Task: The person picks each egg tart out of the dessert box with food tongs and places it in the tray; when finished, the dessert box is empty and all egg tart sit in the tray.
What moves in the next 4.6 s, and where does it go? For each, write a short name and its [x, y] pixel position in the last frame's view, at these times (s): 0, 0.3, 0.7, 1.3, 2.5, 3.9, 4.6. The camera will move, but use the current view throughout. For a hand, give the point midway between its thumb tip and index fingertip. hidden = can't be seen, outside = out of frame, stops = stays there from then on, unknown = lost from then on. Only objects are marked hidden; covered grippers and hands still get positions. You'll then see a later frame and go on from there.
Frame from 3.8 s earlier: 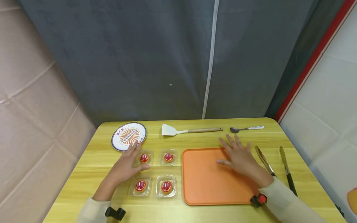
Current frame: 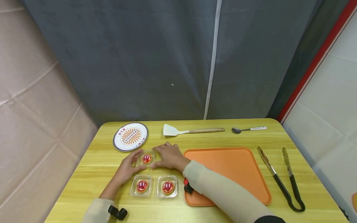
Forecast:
clear plastic dessert box lid: [147, 158] [147, 158] [148, 158] [147, 158] [147, 155] [156, 154] [171, 145]
left hand: [143, 159] [143, 159] [143, 159] [144, 159] [142, 154] [152, 152] [168, 145]
right hand: [150, 159] [150, 159] [150, 160] [149, 159] [148, 154] [159, 147] [175, 145]

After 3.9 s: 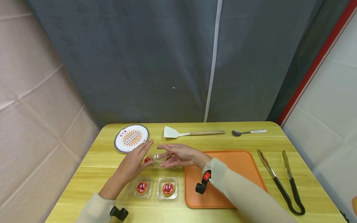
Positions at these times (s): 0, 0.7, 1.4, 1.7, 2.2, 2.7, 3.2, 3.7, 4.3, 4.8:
clear plastic dessert box lid: [156, 155] [172, 146] [184, 145] stops
left hand: [153, 153] [169, 146] [181, 144] [182, 146] [179, 143] [170, 150] [166, 160] stops
right hand: [159, 148] [175, 146] [187, 144] [188, 144] [189, 143] [184, 148] [174, 160] stops

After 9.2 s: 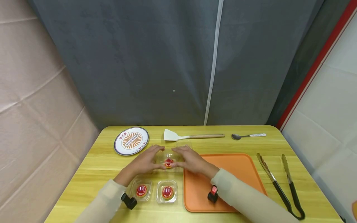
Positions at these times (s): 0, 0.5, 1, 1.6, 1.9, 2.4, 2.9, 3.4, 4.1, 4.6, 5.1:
clear plastic dessert box lid: [168, 157] [167, 155] [168, 158] [151, 159] [138, 162] [130, 165] stops
left hand: [165, 159] [163, 155] [165, 158] [146, 161] [133, 163] [124, 166] [123, 167] [124, 168] [120, 171] [134, 187] [137, 191]
right hand: [171, 158] [172, 155] [174, 157] [155, 159] [143, 162] [132, 165] [130, 166] [132, 167] [136, 170] [142, 186] [145, 191]

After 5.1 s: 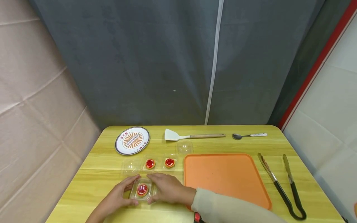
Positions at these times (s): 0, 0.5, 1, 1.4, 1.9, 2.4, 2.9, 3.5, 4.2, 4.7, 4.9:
clear plastic dessert box lid: [142, 189] [142, 190] [142, 190] [141, 190] [141, 189] [141, 189] [141, 189] [141, 185] [137, 180] [139, 178] [135, 180]
left hand: [138, 190] [139, 191] [140, 191] [140, 191] [140, 191] [140, 192] [139, 192] [137, 186] [133, 179] stops
right hand: [146, 190] [146, 192] [146, 193] [146, 192] [145, 191] [146, 191] [145, 190] [138, 185] [142, 171] [142, 172] [139, 174]

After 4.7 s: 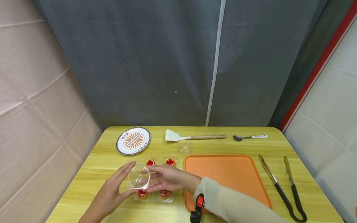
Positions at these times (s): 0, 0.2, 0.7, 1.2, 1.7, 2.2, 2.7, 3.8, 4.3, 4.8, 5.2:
clear plastic dessert box lid: [139, 178] [135, 179] [124, 188] [119, 192] stops
left hand: [135, 179] [133, 179] [122, 188] [114, 192] [115, 193] [116, 194] [115, 190] [161, 187] [162, 192] stops
right hand: [142, 171] [139, 174] [128, 187] [120, 191] [121, 194] [122, 194] [126, 189] [161, 188] [168, 195] stops

